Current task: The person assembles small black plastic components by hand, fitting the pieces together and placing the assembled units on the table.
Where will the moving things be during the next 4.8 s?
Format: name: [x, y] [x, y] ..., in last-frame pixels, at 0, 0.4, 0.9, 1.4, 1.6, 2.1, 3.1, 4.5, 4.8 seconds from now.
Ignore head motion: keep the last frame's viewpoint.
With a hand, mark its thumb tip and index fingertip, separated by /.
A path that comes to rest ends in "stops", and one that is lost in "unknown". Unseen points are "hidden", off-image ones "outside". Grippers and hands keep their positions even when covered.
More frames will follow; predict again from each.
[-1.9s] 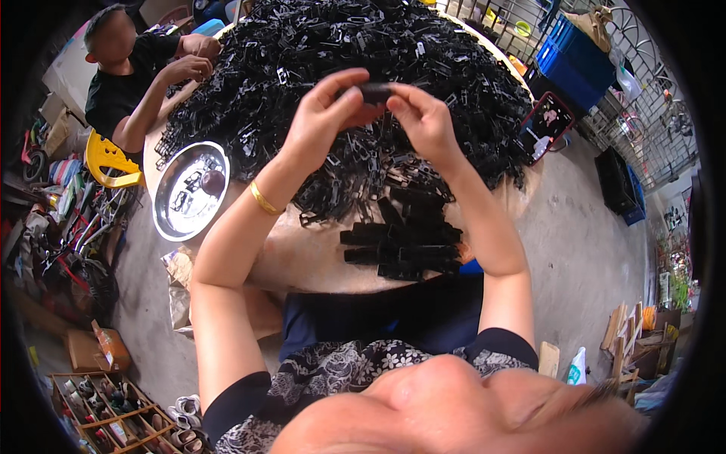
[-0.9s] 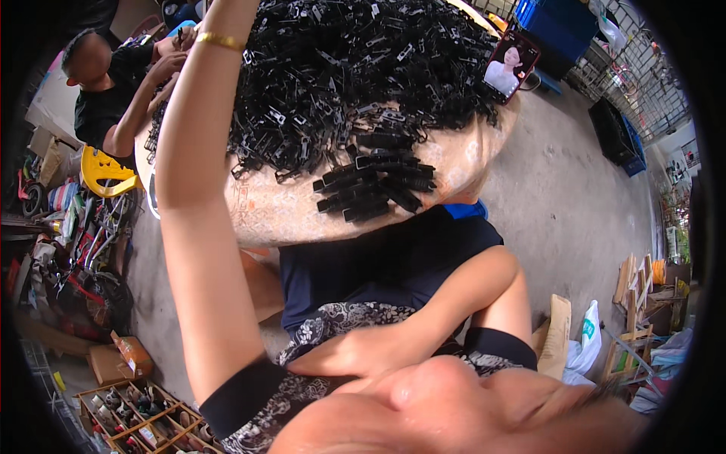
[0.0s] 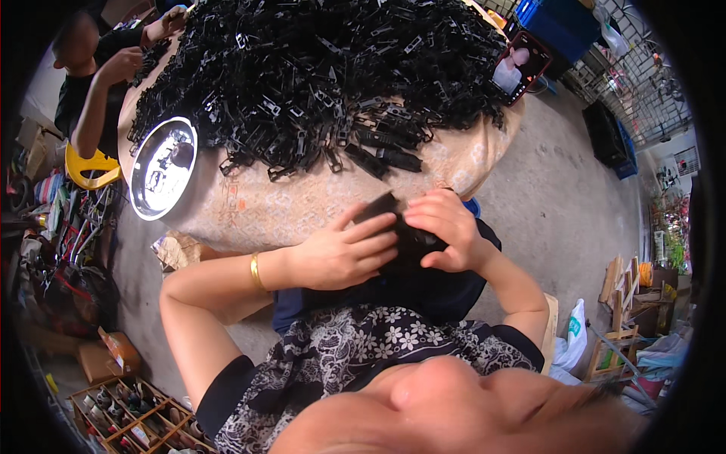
small bunch of black plastic clip stacks: [383, 154] [382, 143] [403, 186] hidden hidden hidden hidden hidden hidden
left hand: [370, 270]/[391, 247] [381, 232]/[396, 189] [375, 265]/[406, 213] [362, 237]/[386, 202] [328, 172]/[324, 123] [372, 140]/[372, 104] [306, 94]/[311, 80] [309, 78]/[304, 66] [303, 75]/[311, 68]
right hand: [414, 259]/[412, 215] [400, 166]/[397, 140] [408, 218]/[411, 192] [428, 251]/[435, 243] [418, 196]/[422, 182] [332, 57]/[337, 40] [348, 91]/[345, 76] [349, 65]/[354, 55] [340, 79]/[339, 64]

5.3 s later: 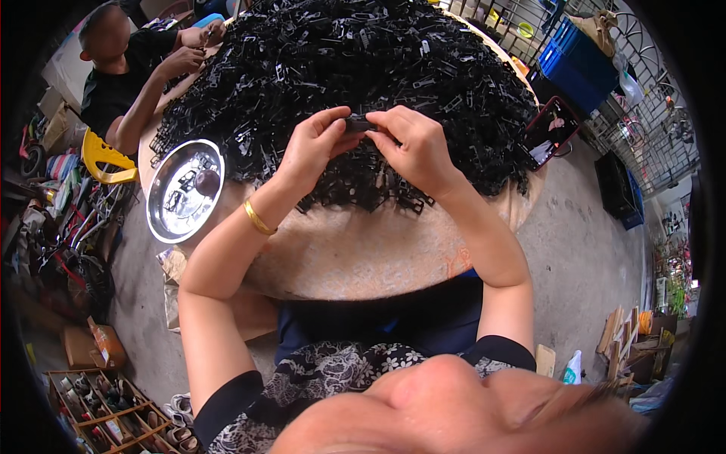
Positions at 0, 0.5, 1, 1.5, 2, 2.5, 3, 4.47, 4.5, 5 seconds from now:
black plastic clip stack: [357, 123] [354, 129] [413, 259] [416, 261] [413, 257] [382, 192] [363, 137] [363, 121] [363, 121] [419, 261]
left hand: [343, 118]/[351, 110] [352, 125]/[354, 112] [400, 260]/[423, 252] [403, 267]/[422, 257] [405, 263]/[423, 252] [388, 173]/[397, 159] [359, 137]/[364, 118] [351, 118]/[353, 92] [352, 119]/[354, 92] [404, 266]/[428, 254]
right hand: [375, 132]/[373, 118] [369, 139]/[365, 124] [399, 78]/[394, 71] [375, 69]/[373, 67] [380, 73]/[366, 61] [404, 96]/[406, 81] [390, 116]/[384, 98] [380, 129]/[370, 112] [381, 127]/[372, 111] [390, 129]/[397, 123]

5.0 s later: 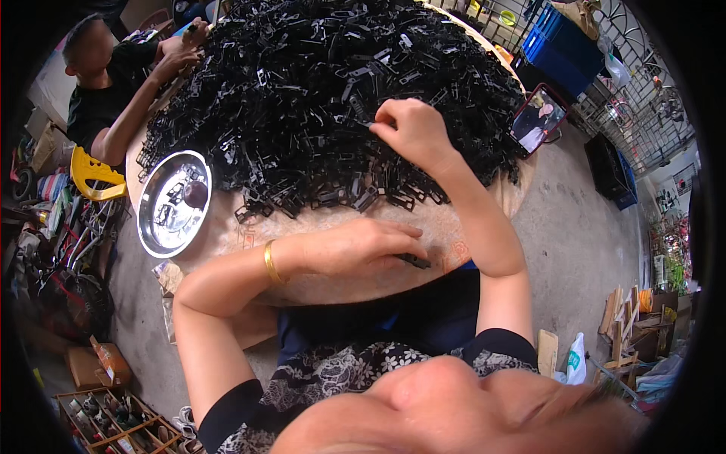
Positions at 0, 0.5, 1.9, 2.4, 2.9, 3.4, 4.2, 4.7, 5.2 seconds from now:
black plastic clip stack: hidden [354, 111] [347, 121] [343, 123] [341, 130] [343, 126] [347, 125] [351, 125] [347, 135]
left hand: [398, 264]/[421, 251] [346, 128]/[350, 113] [333, 125]/[338, 115] [333, 131]/[336, 114] [342, 137]/[344, 119] [338, 128]/[340, 114] [335, 124]/[339, 105] [334, 120]/[347, 107] [342, 129]/[348, 118]
right hand: [376, 126]/[382, 119] [371, 114]/[365, 93] [365, 111]/[364, 105] [357, 116]/[357, 110] [351, 129]/[354, 121] [361, 131]/[356, 116] [358, 130]/[352, 121] [368, 113]/[358, 115] [526, 128]/[541, 110]

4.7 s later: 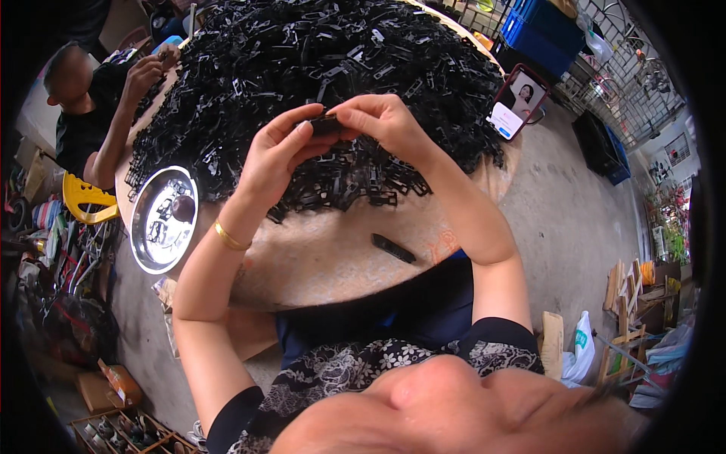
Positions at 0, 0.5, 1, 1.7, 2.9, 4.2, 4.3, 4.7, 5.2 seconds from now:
black plastic clip stack: [326, 126] [323, 136] [326, 142] [321, 127] [322, 127] [323, 130] [347, 152] [396, 243] [386, 244]
left hand: [308, 123]/[320, 109] [317, 131]/[323, 120] [317, 135]/[322, 124] [302, 125]/[312, 113] [303, 125]/[316, 116] [326, 139]/[324, 105] [346, 168]/[354, 133] [383, 250]/[403, 228] outside
right hand: [341, 113]/[332, 116] [507, 111]/[519, 90] [494, 124]/[503, 93] [482, 138]/[481, 132] [344, 132]/[329, 110] [350, 127]/[335, 117] [381, 91]/[353, 97] [390, 83]/[381, 81] [267, 345]/[218, 326]

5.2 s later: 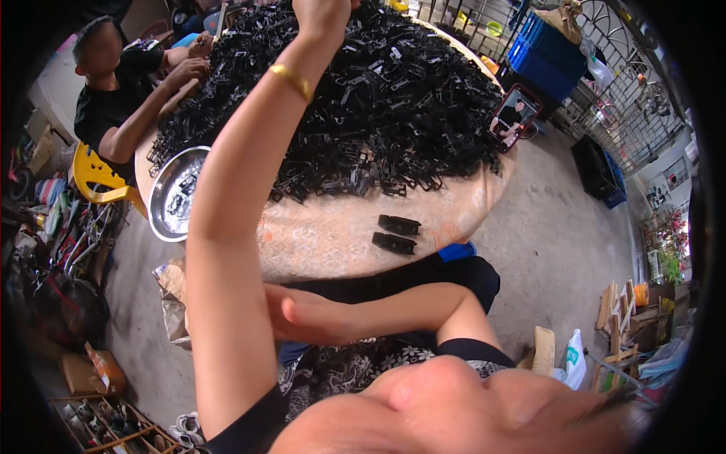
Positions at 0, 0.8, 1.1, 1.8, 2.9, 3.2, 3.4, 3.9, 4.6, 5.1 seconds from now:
black plastic clip stack: [394, 243] [394, 243] [394, 243] [394, 243] [397, 235] [420, 290] hidden hidden hidden hidden
black plastic clip stack: [399, 225] [399, 225] [399, 225] [399, 225] [402, 224] [415, 277] hidden hidden hidden hidden
left hand: outside [356, 22]/[362, 6] [334, 24]/[347, 10] [336, 42]/[354, 27] [386, 199]/[394, 183] [376, 201]/[377, 169] [382, 211]/[388, 176] [380, 201]/[385, 175] [372, 195]/[387, 177] [376, 192]/[387, 173]
right hand: [289, 301]/[235, 290] [278, 284]/[224, 290] [267, 307]/[226, 326] [270, 324]/[231, 326] [405, 252]/[401, 217] [430, 298]/[414, 270] [405, 208]/[400, 194] [367, 142]/[364, 132] [371, 93]/[371, 88] [366, 127]/[369, 118]

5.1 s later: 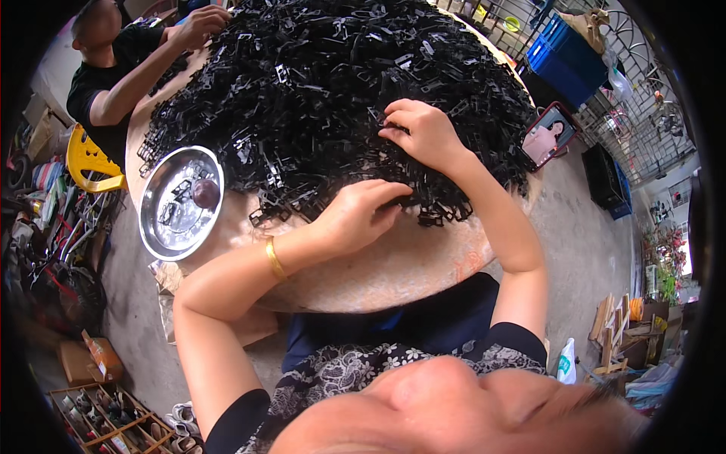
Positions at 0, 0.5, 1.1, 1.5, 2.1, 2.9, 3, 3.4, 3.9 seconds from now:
black plastic clip stack: [397, 201] [371, 144] [372, 148] [371, 145] [366, 148] [359, 157] [357, 157] [406, 209] [404, 211]
left hand: [393, 211]/[407, 190] [355, 144]/[361, 134] [357, 150]/[366, 140] [352, 145]/[360, 135] [352, 151]/[354, 132] [359, 159]/[357, 140] [359, 158]/[359, 139] [393, 215]/[404, 197] [393, 211]/[404, 194]
right hand: [385, 132]/[389, 121] [392, 144]/[404, 151] [391, 147]/[389, 119] [396, 149]/[387, 115] [385, 153]/[376, 145] [378, 174]/[372, 155] [380, 173]/[374, 155] [405, 88]/[414, 88] [387, 107]/[397, 98]

